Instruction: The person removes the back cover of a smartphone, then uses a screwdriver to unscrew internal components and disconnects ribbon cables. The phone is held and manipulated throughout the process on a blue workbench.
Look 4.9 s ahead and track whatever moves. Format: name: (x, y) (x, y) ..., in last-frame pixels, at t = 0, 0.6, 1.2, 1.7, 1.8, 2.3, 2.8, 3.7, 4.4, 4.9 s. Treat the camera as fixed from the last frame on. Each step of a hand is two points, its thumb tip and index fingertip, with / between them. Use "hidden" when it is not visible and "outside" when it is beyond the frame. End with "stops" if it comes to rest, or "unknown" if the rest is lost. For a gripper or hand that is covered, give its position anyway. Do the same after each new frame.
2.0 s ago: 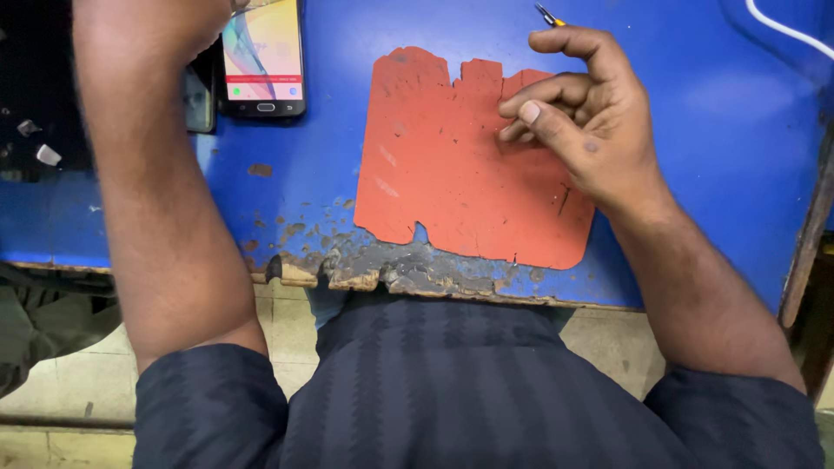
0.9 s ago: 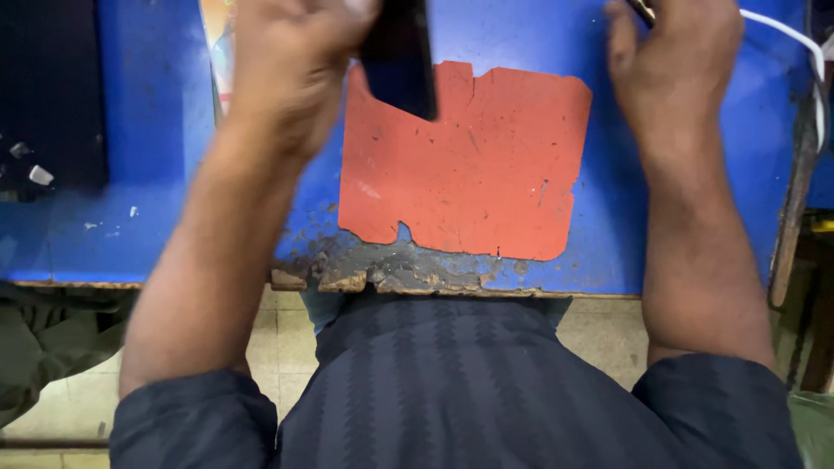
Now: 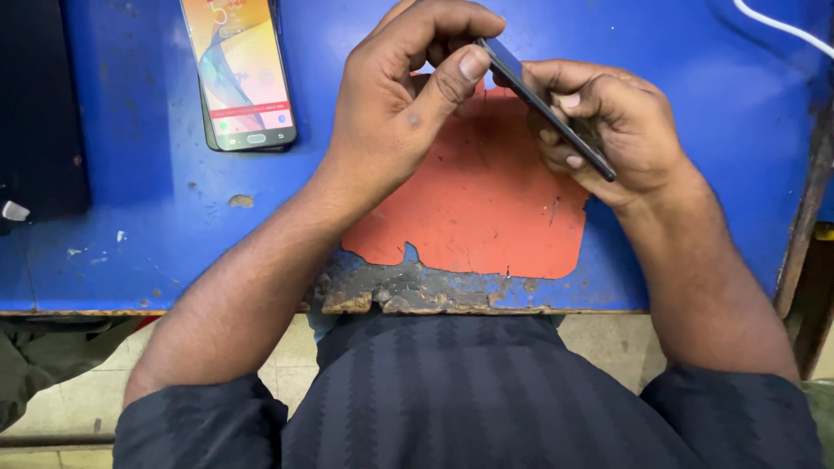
black smartphone: (545, 108) (507, 110) (501, 63) (501, 68) (501, 68) (502, 68) (495, 67) (504, 73) stops
left hand: (482, 52)/(486, 37) (480, 123)/(478, 66) (474, 88)/(500, 12) (472, 88)/(504, 19) (471, 88)/(502, 19) (473, 93)/(500, 19) (472, 94)/(492, 26) (472, 98)/(499, 28) (477, 96)/(501, 36) (479, 101)/(497, 39)
right hand: (576, 99)/(513, 79) (585, 70)/(588, 36) (517, 121)/(502, 116) (519, 120)/(500, 118) (518, 120)/(501, 118) (519, 121)/(502, 116) (516, 127)/(503, 113) (509, 134)/(504, 120) (510, 120)/(507, 117) (504, 138)/(510, 133)

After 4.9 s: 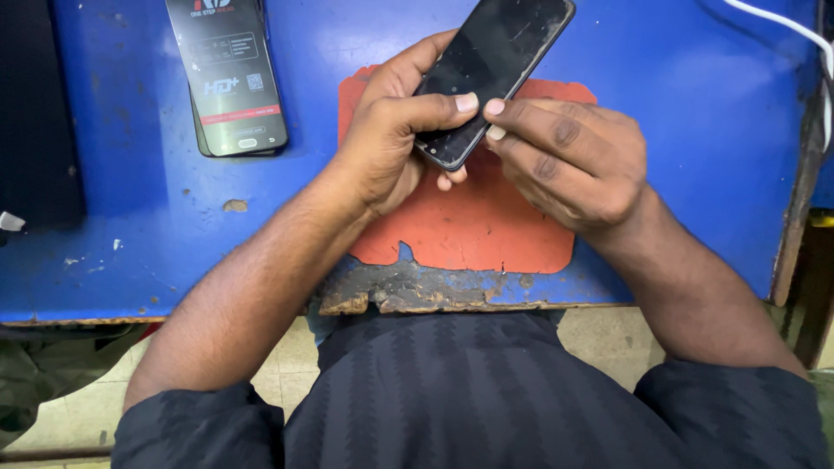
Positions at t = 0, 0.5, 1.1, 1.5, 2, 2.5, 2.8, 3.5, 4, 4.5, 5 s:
black smartphone: (493, 76) (492, 78) (515, 121) (483, 82) (116, 222) (95, 209) (113, 203) (109, 218) (98, 221) stops
left hand: (470, 101)/(488, 38) (474, 112)/(486, 29) (480, 135)/(483, 80) outside unknown
right hand: (495, 137)/(501, 133) (492, 139)/(505, 141) (518, 151)/(541, 98) (461, 128)/(478, 50) (118, 242)/(102, 191) (55, 192)/(68, 208) (75, 186)/(88, 206) (68, 197)/(81, 219) (62, 203)/(85, 223) (66, 208)/(99, 227) (67, 208)/(104, 226)

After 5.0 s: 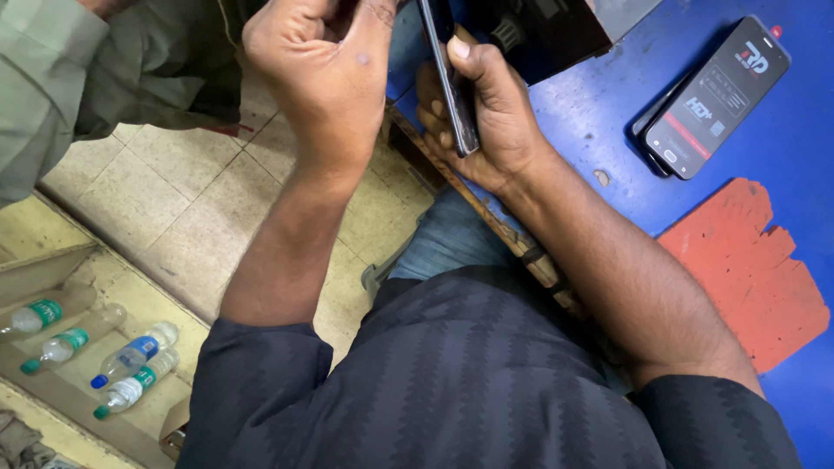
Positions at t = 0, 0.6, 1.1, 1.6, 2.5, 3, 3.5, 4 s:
black smartphone: (448, 70) (465, 61) (673, 140) outside outside outside outside outside
left hand: outside outside/(367, 2) (672, 89)/(654, 84) outside outside outside outside outside
right hand: (459, 41)/(439, 72) (476, 44)/(450, 25) (658, 170)/(697, 128) outside outside outside outside outside

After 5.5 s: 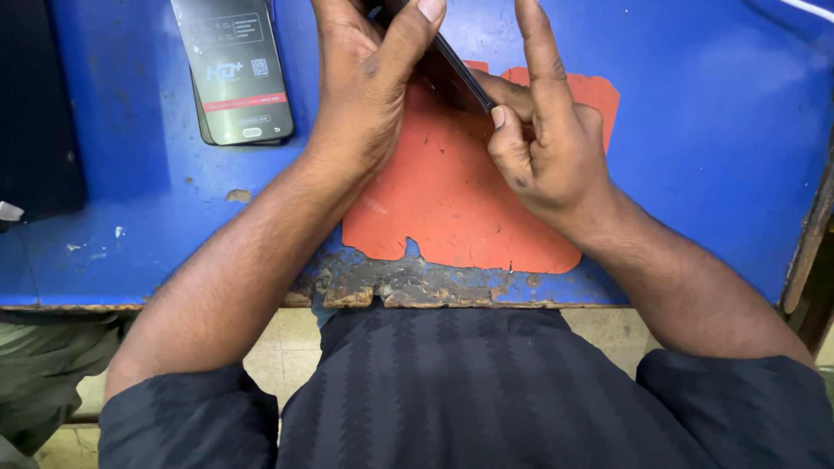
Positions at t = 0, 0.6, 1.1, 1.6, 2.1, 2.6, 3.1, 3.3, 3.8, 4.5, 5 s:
black smartphone: (437, 55) (438, 56) (435, 51) (463, 55) (482, 74) (501, 84) (498, 96) (498, 101) (460, 50) (430, 65) (446, 70)
left hand: (431, 4)/outside (450, 30)/outside (454, 67)/outside (485, 95)/outside (528, 102)/(491, 34) (477, 120)/(522, 41) (505, 127)/(566, 70) (509, 132)/(576, 68) (422, 19)/outside (451, 54)/outside (468, 99)/(430, 27)
right hand: (504, 112)/(547, 8) (499, 114)/(538, 9) (491, 96)/(538, 7) (500, 71)/outside (529, 74)/outside (559, 93)/outside (557, 88)/(592, 5) (569, 80)/outside (569, 76)/(640, 17) (509, 114)/(535, 86) (495, 96)/(527, 77)

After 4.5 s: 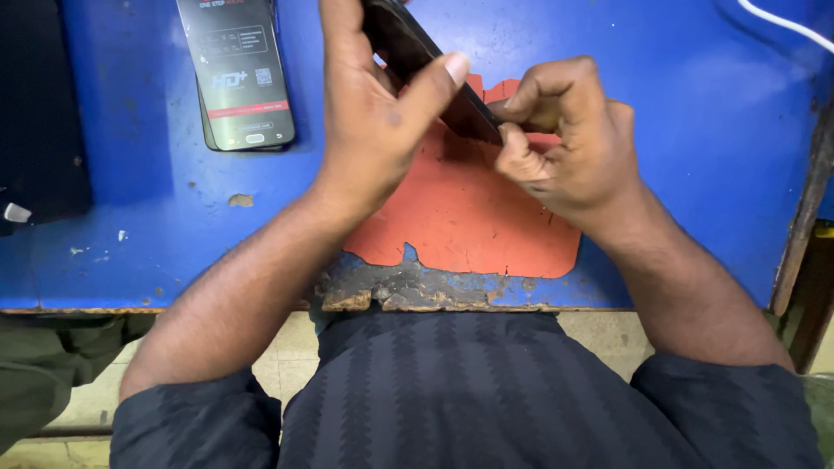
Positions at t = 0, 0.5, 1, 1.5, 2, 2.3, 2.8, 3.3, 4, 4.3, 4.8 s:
black smartphone: (430, 68) (446, 73) (476, 89) (510, 103) (500, 126) (504, 126) (449, 57) (435, 66) (456, 68) (453, 64) (458, 75)
black phone back cover: hidden hidden hidden hidden hidden hidden (460, 55) (462, 62) (526, 45) (529, 40) (604, 27)
left hand: (451, 57)/outside (468, 102)/(430, 30) (513, 95)/(487, 57) (495, 129)/(536, 72) (520, 141)/(595, 155) (516, 145)/(588, 133) (445, 30)/outside (445, 62)/outside (457, 78)/outside (454, 84)/outside (456, 92)/outside
right hand: (509, 116)/(535, 88) (495, 98)/(527, 80) (505, 78)/(554, 72) (562, 99)/(605, 75) (558, 105)/(607, 82) (574, 82)/(621, 72) (549, 111)/(602, 118) (525, 126)/(580, 88) (539, 98)/(536, 25) (556, 84)/(547, 17) outside

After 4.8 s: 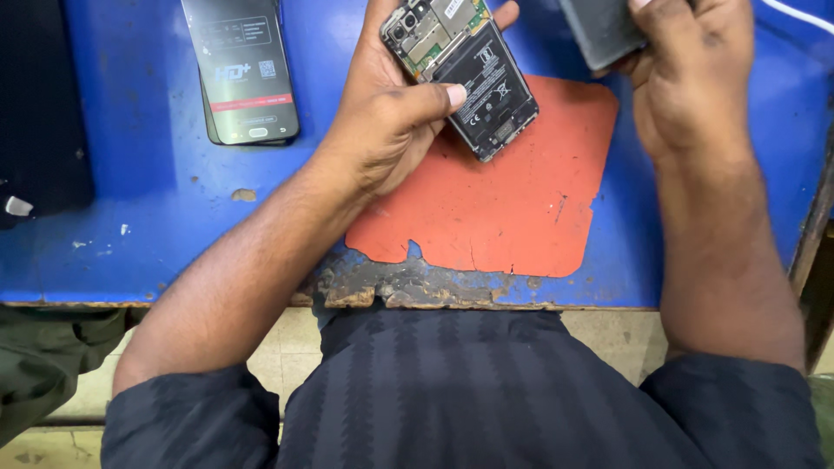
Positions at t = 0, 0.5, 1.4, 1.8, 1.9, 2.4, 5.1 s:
black smartphone: (459, 76) (454, 77) (473, 89) (483, 94) (485, 95) (491, 81) (493, 139)
left hand: (457, 92)/outside (453, 100)/outside (475, 111)/(482, 21) (481, 111)/(481, 17) (481, 112)/(479, 18) (486, 122)/(443, 1) (440, 179)/(446, 83)
right hand: outside outside (648, 20)/(657, 25) (646, 20)/(650, 22) (645, 22)/(648, 29) (497, 148)/(547, 39) (685, 43)/(718, 4)

